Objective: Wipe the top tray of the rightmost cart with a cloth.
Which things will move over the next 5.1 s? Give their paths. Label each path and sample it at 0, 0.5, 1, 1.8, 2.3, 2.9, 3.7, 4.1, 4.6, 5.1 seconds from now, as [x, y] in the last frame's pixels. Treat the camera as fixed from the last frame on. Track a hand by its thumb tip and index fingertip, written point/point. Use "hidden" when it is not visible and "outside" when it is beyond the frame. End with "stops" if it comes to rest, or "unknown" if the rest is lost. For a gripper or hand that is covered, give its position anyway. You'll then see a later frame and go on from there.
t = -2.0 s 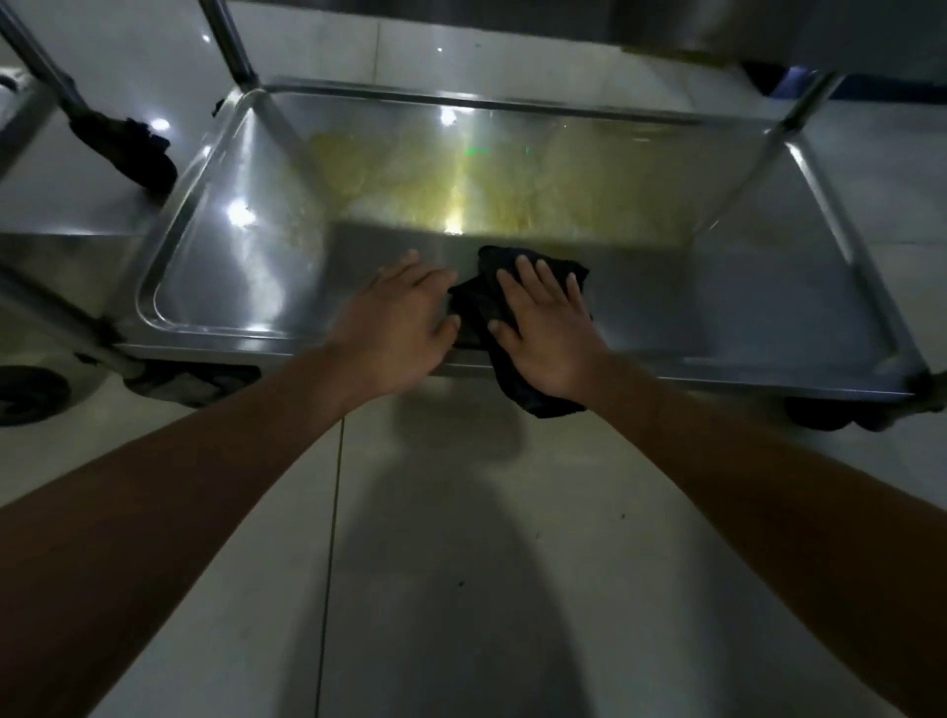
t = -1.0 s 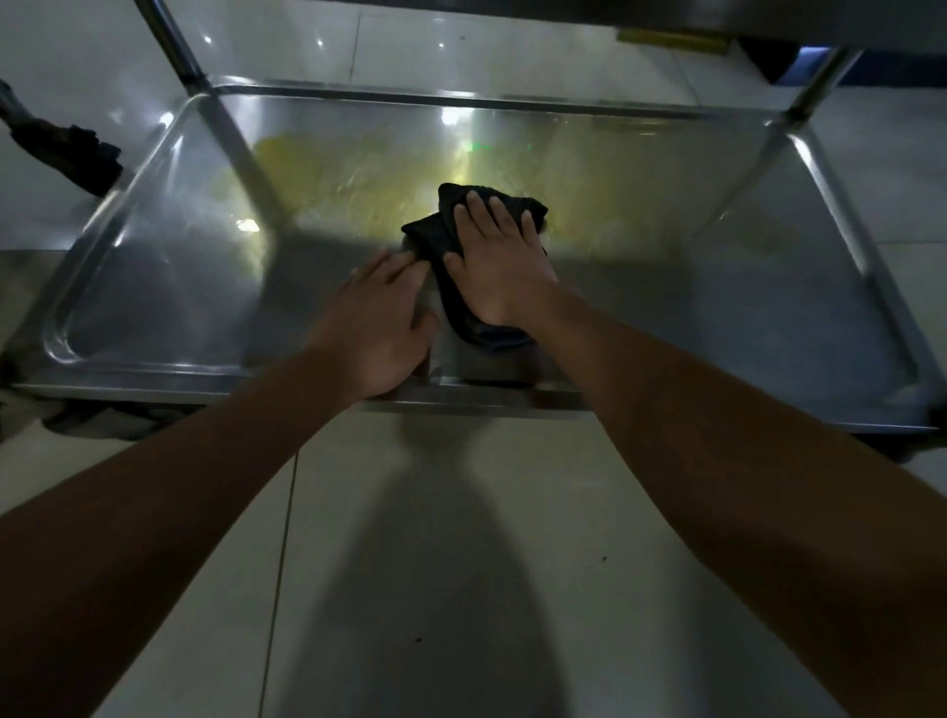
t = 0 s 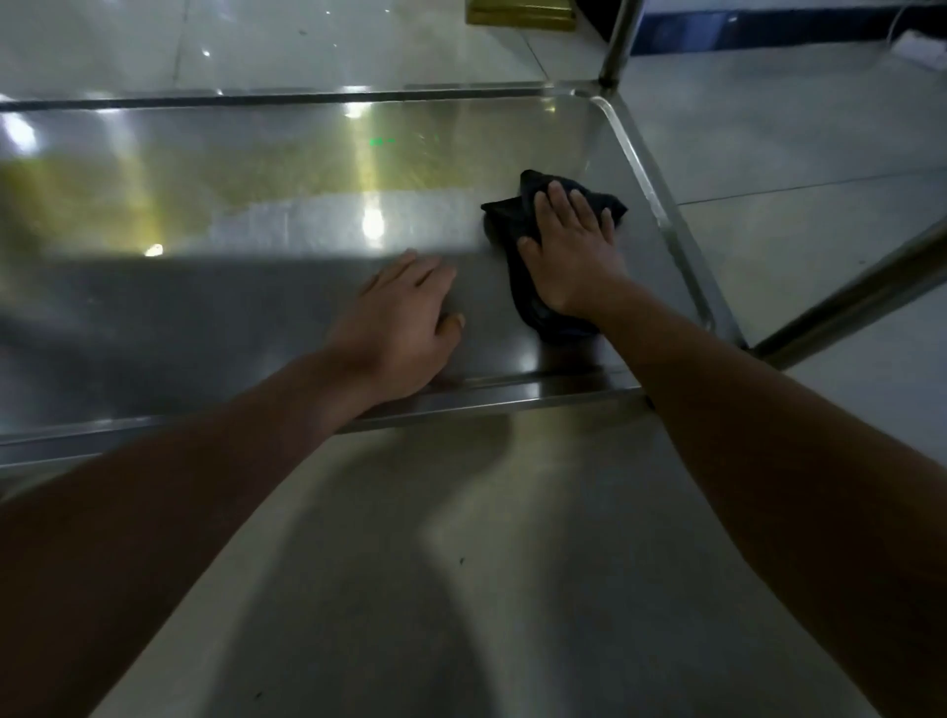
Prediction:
black cleaning cloth: [550, 241] [633, 264] [597, 321] [310, 362] [330, 363] [564, 332] [623, 251] [534, 231] [343, 230] [153, 273]
left hand: [454, 314]/[444, 262] [517, 320]/[509, 267] [460, 351]/[458, 299] [192, 413]/[200, 346] [222, 404]/[219, 337] [493, 362]/[489, 299] [511, 300]/[503, 250] [435, 292]/[428, 246] [229, 315]/[223, 267] outside
right hand: [525, 236]/[544, 191] [608, 258]/[630, 209] [572, 316]/[593, 262] [274, 367]/[296, 297] [298, 370]/[311, 300] [535, 331]/[557, 273] [596, 246]/[616, 196] [506, 230]/[524, 180] [310, 234]/[325, 182] [111, 278]/[126, 218]

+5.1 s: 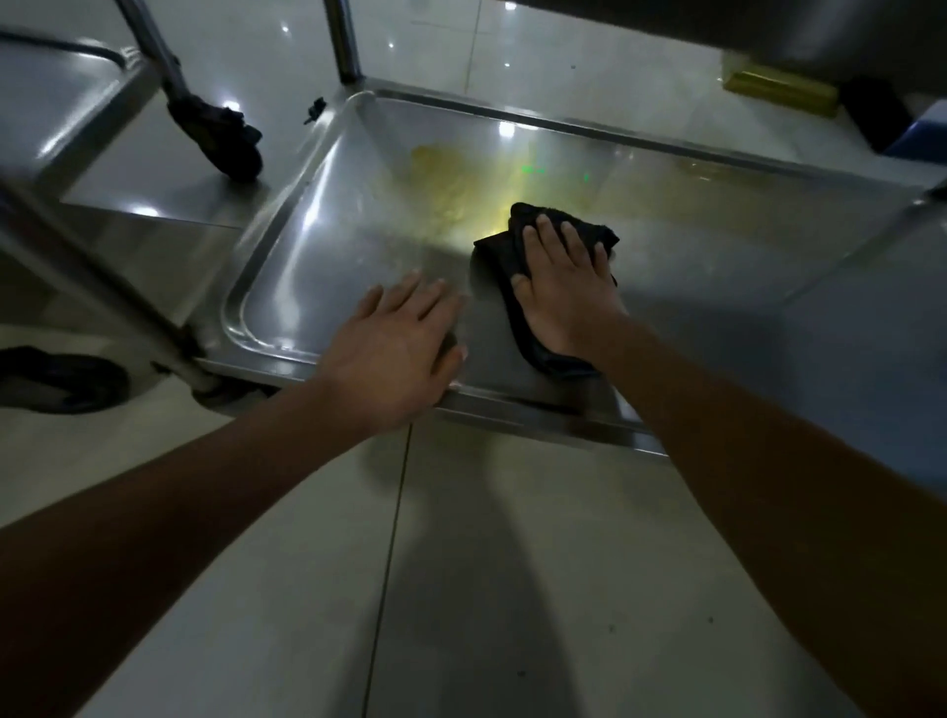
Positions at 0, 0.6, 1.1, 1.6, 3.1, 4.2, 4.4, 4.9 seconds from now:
black cleaning cloth: [542, 275] [412, 289] [321, 283] [307, 239] [647, 249] outside outside outside
left hand: [464, 339]/[457, 290] [304, 408]/[316, 356] [256, 422]/[266, 353] [281, 370]/[276, 312] [606, 320]/[587, 284] [908, 405]/[865, 369] [923, 417]/[888, 370] [888, 463]/[866, 404]
right hand: [519, 272]/[533, 223] [386, 292]/[401, 237] [292, 285]/[304, 229] [280, 242]/[289, 189] [631, 243]/[643, 203] [936, 328]/outside outside outside

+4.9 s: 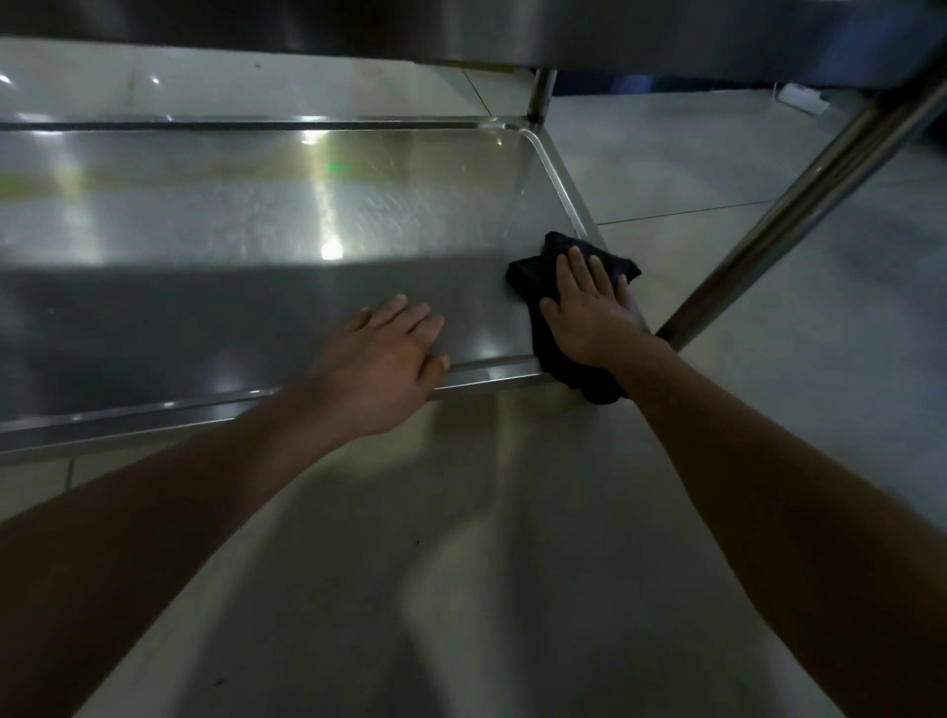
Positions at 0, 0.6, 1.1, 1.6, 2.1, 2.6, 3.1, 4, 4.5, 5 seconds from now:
black cleaning cloth: [571, 303] [494, 353] [499, 357] [558, 348] [567, 320] [558, 268] [518, 252] [205, 274] [6, 328] outside
left hand: [444, 353]/[438, 309] [395, 375]/[391, 334] [422, 369]/[422, 327] [458, 371]/[459, 327] [451, 362]/[450, 318] [459, 328]/[456, 290] [419, 325]/[423, 289] [26, 394]/[62, 348] outside outside
right hand: [546, 297]/[563, 254] [467, 356]/[480, 306] [478, 360]/[488, 313] [541, 346]/[552, 304] [546, 312]/[561, 268] [540, 260]/[551, 220] [494, 247]/[510, 208] [169, 272]/[187, 223] outside outside

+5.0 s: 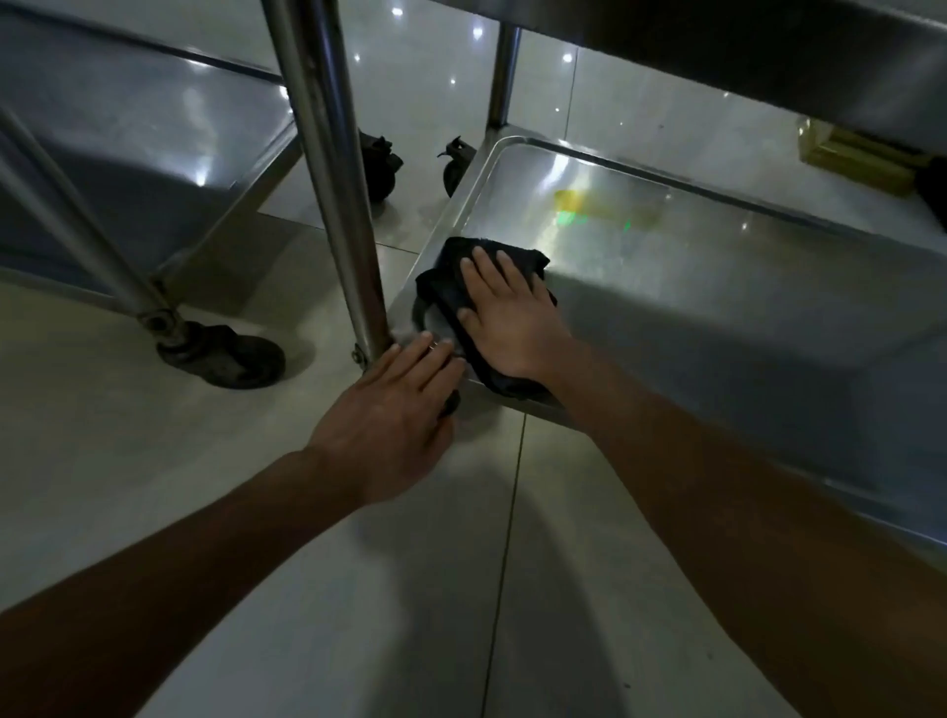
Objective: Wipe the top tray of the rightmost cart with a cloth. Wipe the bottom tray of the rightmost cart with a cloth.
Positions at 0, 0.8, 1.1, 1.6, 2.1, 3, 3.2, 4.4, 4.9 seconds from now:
black cleaning cloth: [482, 303] [498, 263] [574, 277] [730, 336] [893, 420] outside hidden hidden hidden
left hand: [453, 413]/[457, 361] [498, 351]/[488, 308] [561, 344]/[549, 302] [721, 386]/[706, 337] [850, 453]/[828, 405] outside unknown
right hand: [464, 305]/[468, 256] [480, 260]/[490, 220] [559, 272]/[569, 232] [722, 329]/[729, 289] [895, 423]/[891, 370] outside unknown

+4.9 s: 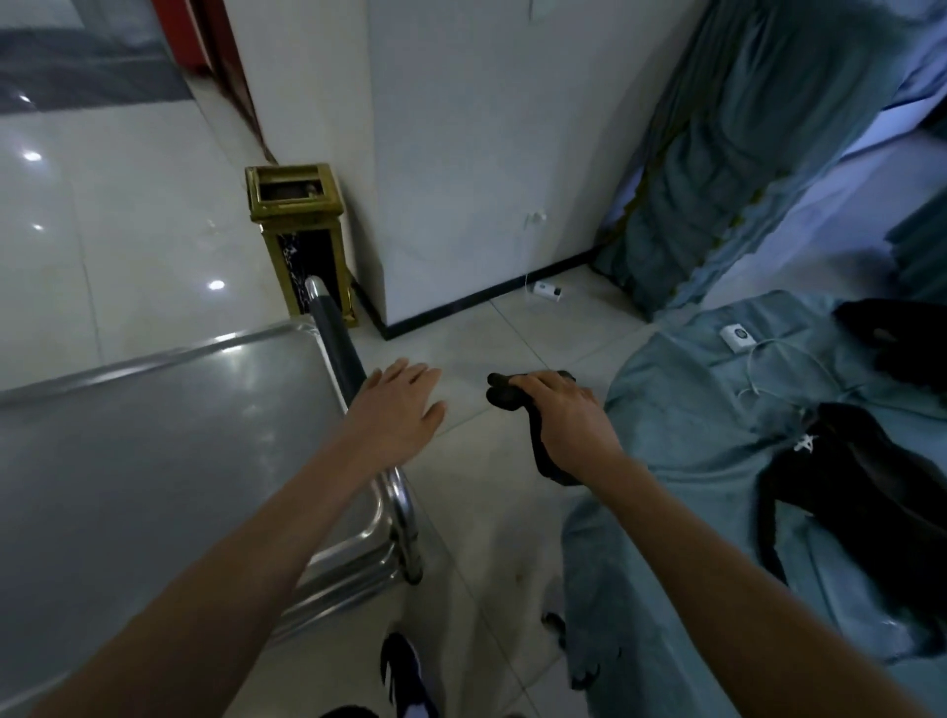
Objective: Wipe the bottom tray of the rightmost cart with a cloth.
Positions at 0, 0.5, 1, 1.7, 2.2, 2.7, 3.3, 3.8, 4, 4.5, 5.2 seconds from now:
black cleaning cloth: [539, 415] [477, 303] [442, 246] [356, 191] [264, 179] [184, 173] [28, 218] outside outside [93, 307] [159, 396]
left hand: [443, 400]/[437, 364] [418, 298]/[407, 278] [397, 247]/[381, 237] [307, 201]/[290, 196] [227, 199]/[206, 201] [161, 200]/[134, 209] [29, 262]/[4, 285] [13, 309]/[9, 336] [52, 300]/[54, 328] [170, 283]/[186, 304] [202, 369]/[213, 386]
right hand: [549, 410]/[514, 376] [484, 300]/[454, 274] [447, 242]/[420, 227] [355, 181]/[330, 177] [264, 171]/[236, 171] [185, 169]/[154, 174] [25, 213]/outside outside outside [89, 309]/[106, 322] [156, 399]/[168, 411]

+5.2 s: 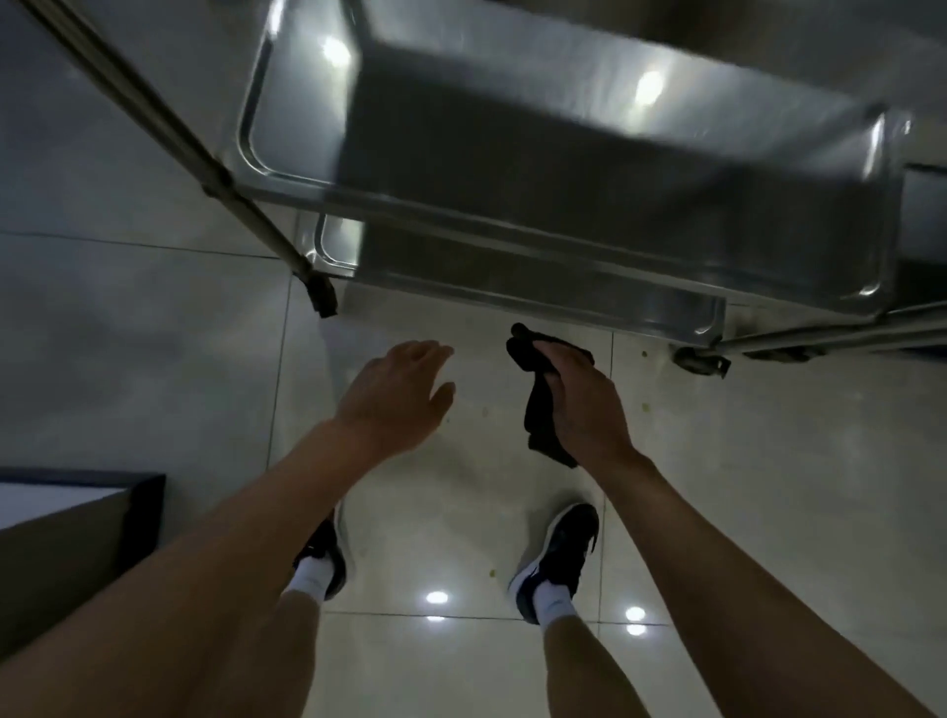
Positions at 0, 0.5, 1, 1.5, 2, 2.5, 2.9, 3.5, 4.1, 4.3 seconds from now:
black cleaning cloth: [545, 385] [510, 321] [486, 285] [486, 272] [493, 251] [594, 269] [636, 284] [691, 279] [697, 237] [676, 240]
left hand: [451, 378]/[449, 338] [462, 338]/[465, 310] [453, 299]/[456, 278] [454, 283]/[453, 265] [468, 274]/[464, 252] [545, 293]/[544, 275] [601, 300]/[607, 276] [644, 298]/[651, 276] [641, 275]/[646, 255] [629, 275]/[631, 254]
right hand: [551, 372]/[539, 342] [514, 315]/[504, 293] [489, 276]/[486, 254] [480, 264]/[483, 243] [486, 245]/[487, 221] [590, 264]/[599, 239] [634, 279]/[645, 254] [689, 272]/[704, 252] [700, 230]/[708, 213] [678, 235]/[687, 213]

